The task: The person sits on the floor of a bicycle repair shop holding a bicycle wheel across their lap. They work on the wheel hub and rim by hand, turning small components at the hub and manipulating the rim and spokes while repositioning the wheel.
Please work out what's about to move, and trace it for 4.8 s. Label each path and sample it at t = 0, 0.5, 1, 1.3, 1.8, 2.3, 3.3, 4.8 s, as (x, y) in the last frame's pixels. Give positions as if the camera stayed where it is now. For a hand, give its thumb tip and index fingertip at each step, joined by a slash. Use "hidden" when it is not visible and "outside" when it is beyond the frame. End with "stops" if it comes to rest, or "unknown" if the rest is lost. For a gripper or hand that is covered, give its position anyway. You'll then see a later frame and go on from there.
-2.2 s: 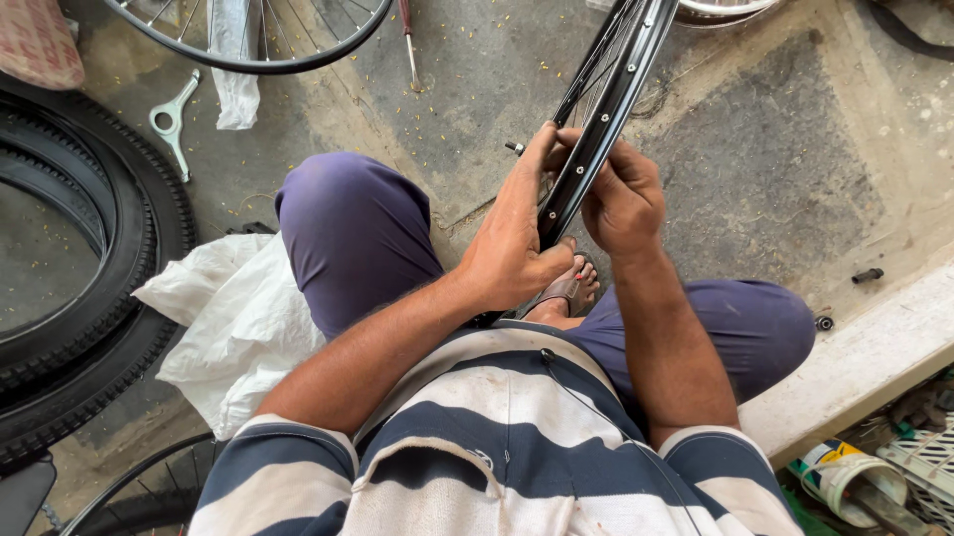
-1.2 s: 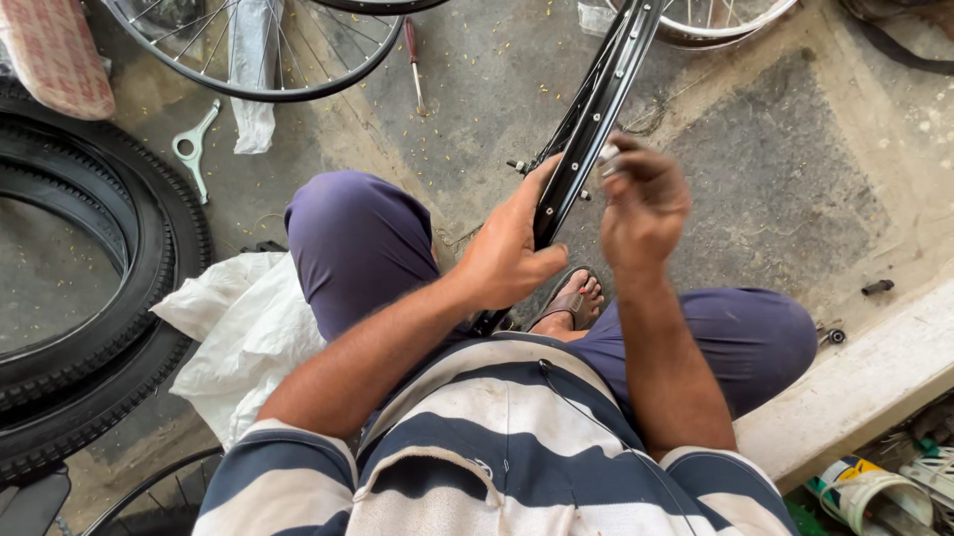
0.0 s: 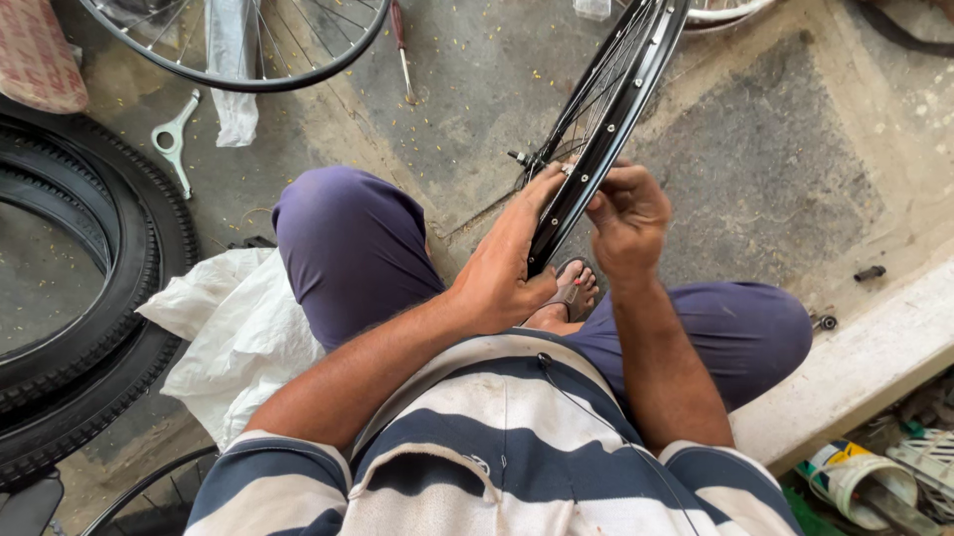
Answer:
left hand: (564, 270)/(559, 168) (553, 269)/(536, 163) (566, 262)/(533, 152) (559, 260)/(533, 156) (553, 269)/(525, 166) (567, 270)/(528, 166) (548, 298)/(537, 203) (554, 250)/(539, 132)
right hand: (596, 193)/(603, 178) (578, 199)/(570, 158) (560, 171)/(591, 165) (594, 163)/(569, 148) (544, 178)/(566, 160) (587, 189)/(584, 170) (588, 196)/(602, 167) (581, 194)/(587, 174)

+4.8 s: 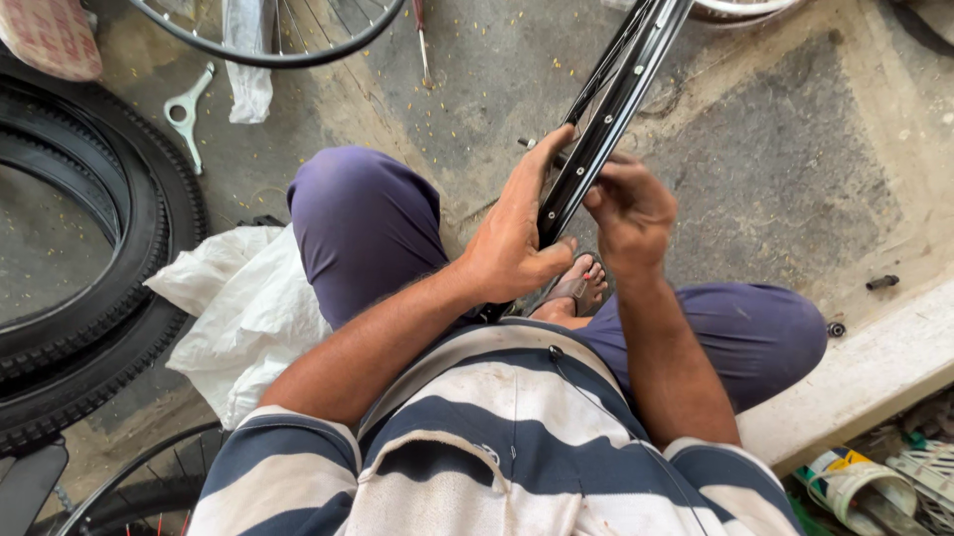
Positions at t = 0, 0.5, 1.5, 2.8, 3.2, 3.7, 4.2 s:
black spoked bicycle wheel: (596, 131) (599, 140) (601, 131) (606, 129) (602, 121) (602, 110) (601, 108)
small metal spoke wrench: hidden hidden (634, 147) hidden (602, 183) hidden hidden
left hand: (568, 242)/(561, 121) (577, 253)/(544, 130) (551, 254)/(562, 162) (572, 257)/(553, 135) (549, 249)/(568, 132) (549, 242)/(559, 126) (569, 251)/(536, 119)
right hand: (598, 186)/(606, 166) (579, 208)/(568, 161) (643, 164)/(649, 155) (599, 187)/(602, 169) (574, 161)/(587, 135) (586, 197)/(562, 166) (575, 207)/(607, 147)

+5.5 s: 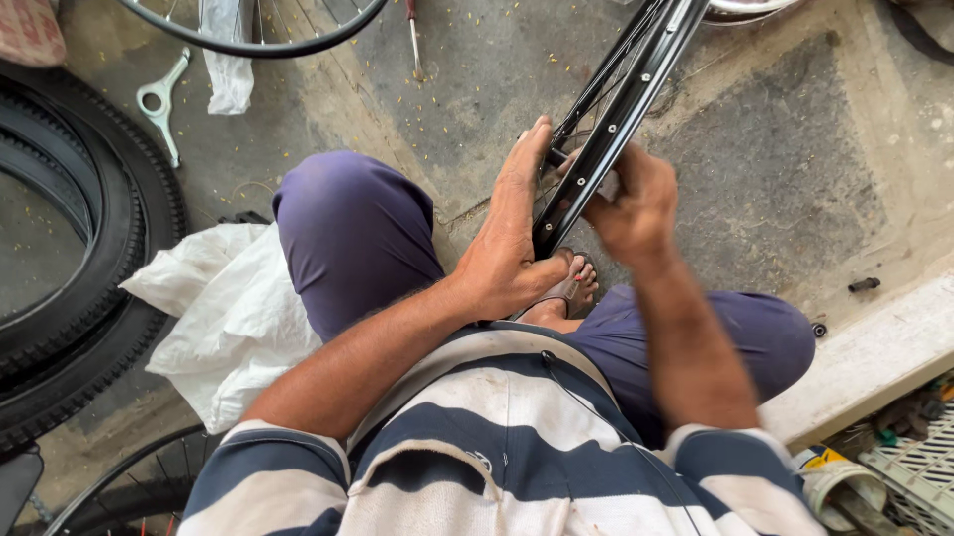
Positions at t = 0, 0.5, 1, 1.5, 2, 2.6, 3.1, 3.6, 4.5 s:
black spoked bicycle wheel: (602, 127) (604, 127) (603, 132) (594, 142) stops
left hand: (562, 255)/(539, 127) (565, 255)/(542, 128) (565, 259)/(543, 129) (541, 292)/(536, 202) (567, 261)/(563, 147) (556, 263)/(549, 141) (556, 260)/(543, 140) (557, 263)/(544, 144) (569, 267)/(549, 148)
right hand: (572, 177)/(579, 155) (587, 174)/(593, 162) (572, 204)/(574, 152) (589, 190)/(602, 161) (580, 195)/(581, 182) (559, 183)/(605, 185) (592, 191)/(571, 153) (559, 181)/(587, 179) (577, 188)/(592, 175)

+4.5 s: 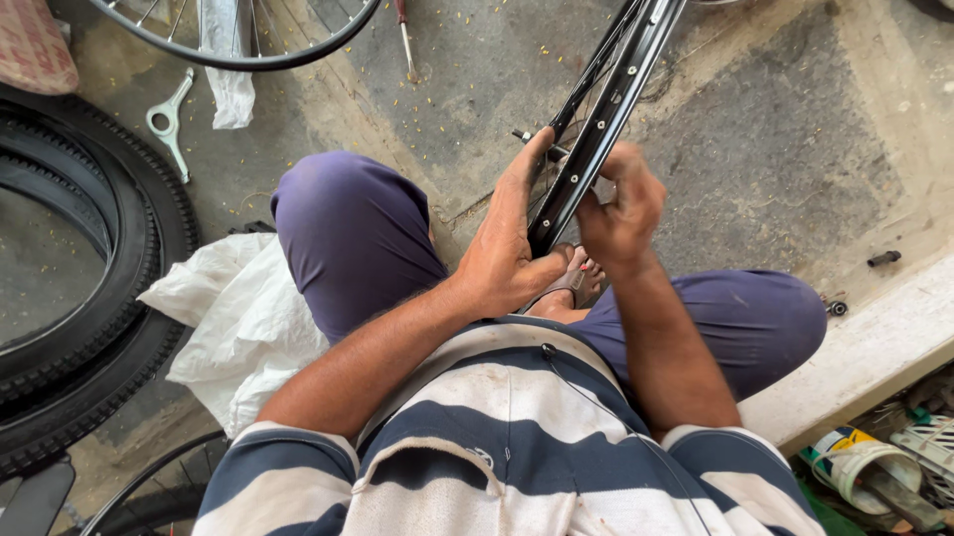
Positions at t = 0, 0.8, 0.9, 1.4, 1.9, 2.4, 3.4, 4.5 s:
black spoked bicycle wheel: (590, 128) (586, 121) (586, 122) (591, 124) (583, 125) (588, 118) (584, 122) (556, 133)
small metal spoke wrench: (602, 189) (600, 161) hidden hidden hidden hidden (590, 190) hidden
left hand: (567, 253)/(538, 134) (547, 245)/(559, 138) (560, 243)/(560, 129) (570, 250)/(536, 123) (550, 266)/(532, 179) (563, 242)/(550, 120) (583, 255)/(534, 137) (576, 227)/(532, 117)
right hand: (572, 174)/(585, 160) (609, 175)/(617, 158) (586, 179)/(597, 156) (585, 171)/(565, 124) (562, 173)/(572, 148) (587, 185)/(587, 161) (550, 160)/(579, 163) (552, 190)/(539, 152)

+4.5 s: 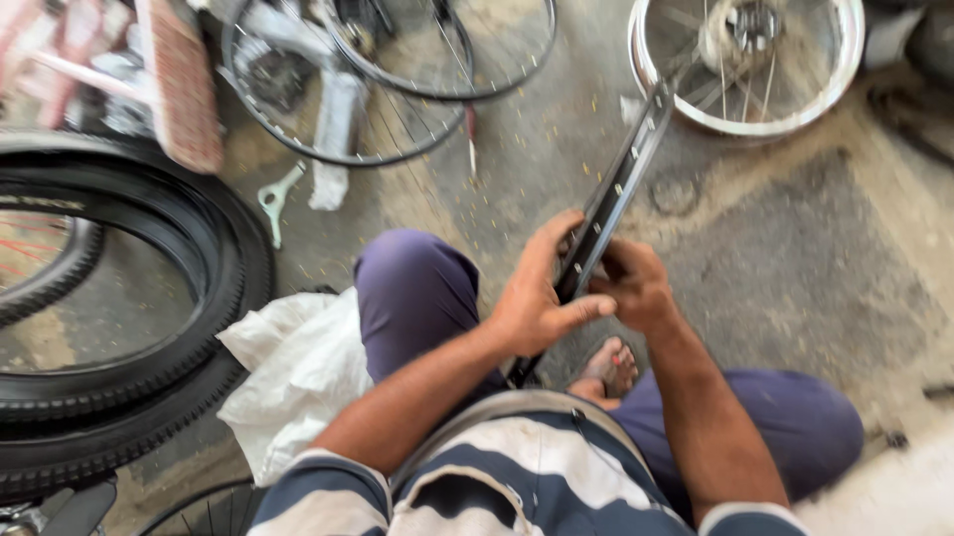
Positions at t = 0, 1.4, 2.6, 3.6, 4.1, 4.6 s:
black spoked bicycle wheel: (593, 231) (607, 240) (580, 225) (571, 197) (534, 158) (383, 100)
small metal spoke wrench: hidden hidden hidden hidden (585, 219) (605, 255)
left hand: (608, 310)/(573, 216) (578, 201)/(553, 217) (545, 198)/(548, 223) (592, 256)/(555, 176) (508, 176)/(500, 130) (278, 98)/(276, 122)
right hand: (587, 279)/(578, 246) (621, 234)/(614, 229) (603, 205)/(593, 204) (582, 204)/(553, 212) (565, 209)/(569, 202) (579, 245)/(588, 231)

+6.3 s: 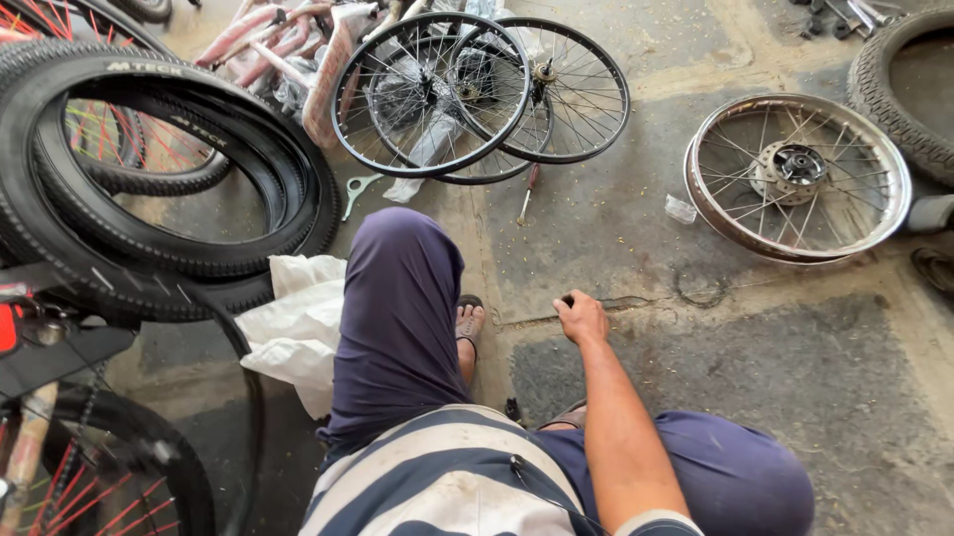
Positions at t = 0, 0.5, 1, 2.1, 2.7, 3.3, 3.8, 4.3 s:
black spoked bicycle wheel: (127, 409) (338, 296) (558, 178) (629, 305) (625, 310) (617, 310) (598, 308) (569, 275)
small metal spoke wrench: (568, 301) (610, 304) (713, 319) (657, 336) (634, 344) hidden hidden (652, 281)
right hand: (550, 293)/(559, 292) (591, 284)/(606, 294) (700, 299)/(696, 306) (726, 297)/(664, 294) (687, 293)/(643, 300) (692, 289)/(667, 297) (655, 279)/(650, 287) (647, 268)/(659, 270)

